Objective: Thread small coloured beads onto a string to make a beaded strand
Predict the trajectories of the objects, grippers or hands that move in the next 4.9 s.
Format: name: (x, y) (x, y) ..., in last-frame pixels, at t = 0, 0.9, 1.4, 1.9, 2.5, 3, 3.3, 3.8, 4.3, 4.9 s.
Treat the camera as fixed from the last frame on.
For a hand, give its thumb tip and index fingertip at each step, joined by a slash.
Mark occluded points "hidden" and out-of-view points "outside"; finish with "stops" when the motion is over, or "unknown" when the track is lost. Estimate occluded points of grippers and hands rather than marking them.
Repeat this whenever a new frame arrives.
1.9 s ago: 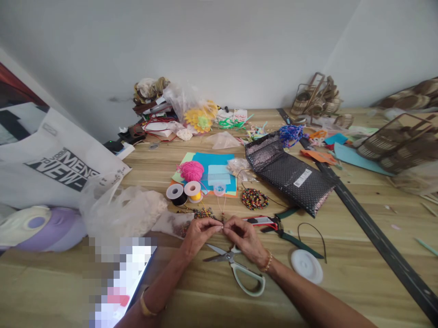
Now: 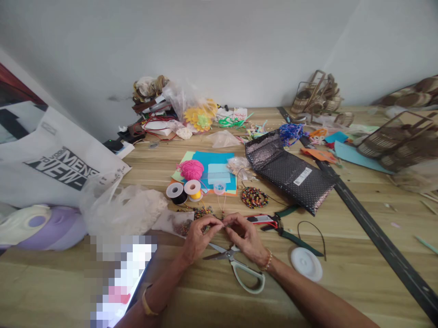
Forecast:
left hand: (222, 226)/(223, 229) (214, 220)/(218, 221) (227, 240)/(230, 240) (223, 231)/(225, 235) (222, 240)/(237, 234) (218, 232)/(225, 235) (212, 221)/(218, 222) (223, 226)/(224, 226) (222, 226)/(222, 231) (228, 234)/(230, 236)
right hand: (226, 229)/(224, 226) (231, 219)/(232, 223) (233, 217)/(233, 221) (233, 218)/(233, 222) (235, 216)/(234, 221) (234, 217)/(233, 222) (234, 217)/(232, 223) (226, 226)/(227, 231) (224, 229)/(226, 233) (225, 232)/(227, 234)

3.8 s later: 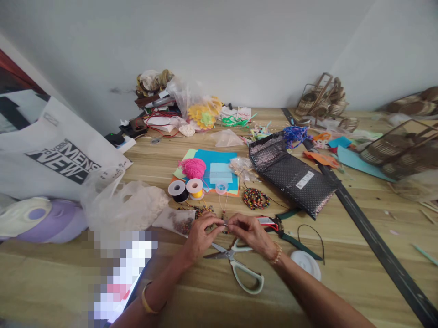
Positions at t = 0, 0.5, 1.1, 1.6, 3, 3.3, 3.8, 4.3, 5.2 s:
left hand: (225, 227)/(226, 226) (224, 227)/(224, 231) (229, 234)/(231, 236) (218, 228)/(226, 224) (214, 219)/(216, 223) (214, 219)/(216, 223) (216, 218)/(219, 218) (215, 218)/(218, 218) (224, 221)/(222, 223)
right hand: (228, 227)/(228, 231) (226, 230)/(227, 233) (228, 233)/(229, 235) (231, 223)/(233, 228) (231, 221)/(232, 227) (231, 221)/(232, 227) (238, 215)/(239, 220) (236, 216)/(237, 221) (232, 229)/(232, 234)

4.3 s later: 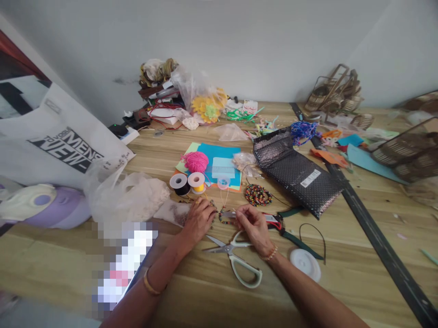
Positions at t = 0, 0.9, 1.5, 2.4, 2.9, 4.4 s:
left hand: (216, 212)/(219, 213) (225, 216)/(222, 218) (227, 218)/(224, 219) (228, 222)/(225, 222) stops
right hand: (237, 212)/(237, 217) (232, 224)/(231, 229) (233, 223)/(232, 229) (232, 223)/(231, 228) stops

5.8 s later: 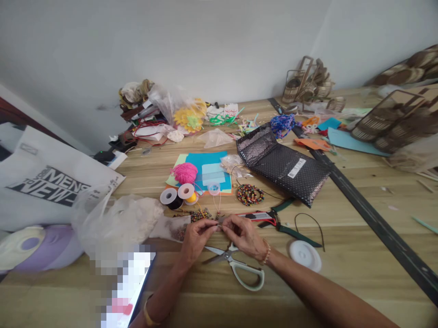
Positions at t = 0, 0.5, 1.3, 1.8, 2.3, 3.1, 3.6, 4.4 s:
left hand: (216, 227)/(219, 225) (216, 228)/(219, 226) (218, 229)/(220, 228) (218, 230)/(222, 227) (216, 228)/(221, 227) (218, 230)/(219, 235) stops

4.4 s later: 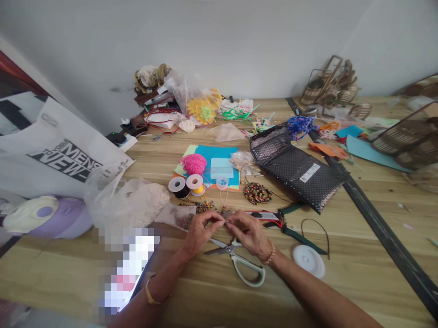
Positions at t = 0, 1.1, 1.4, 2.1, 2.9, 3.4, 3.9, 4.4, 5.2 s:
left hand: (223, 222)/(224, 225) (215, 217)/(218, 219) (215, 217)/(218, 220) (215, 219)/(217, 220) (218, 215)/(219, 216) (224, 218)/(221, 220) (225, 219)/(221, 222) (225, 219)/(222, 221) (226, 221)/(224, 225)
right hand: (228, 224)/(226, 225) (233, 218)/(232, 221) (234, 216)/(233, 219) (233, 216)/(233, 219) (232, 219)/(230, 222) (231, 224)/(228, 229) stops

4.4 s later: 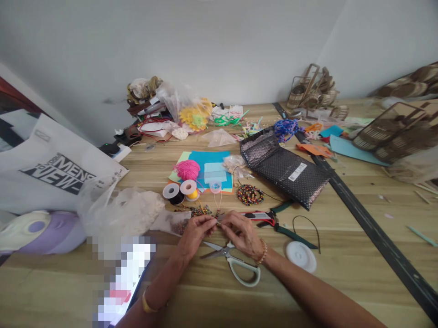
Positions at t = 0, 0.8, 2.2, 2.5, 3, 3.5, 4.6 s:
left hand: (218, 221)/(217, 224) (220, 223)/(218, 227) (218, 224)/(219, 229) (217, 222)/(217, 227) (218, 223)/(218, 228) (211, 219)/(212, 222) (209, 225)/(211, 230)
right hand: (223, 226)/(222, 231) (222, 226)/(222, 231) (222, 226)/(220, 229) (228, 225)/(221, 222) (222, 228)/(219, 228) (224, 223)/(223, 227) (229, 214)/(228, 217)

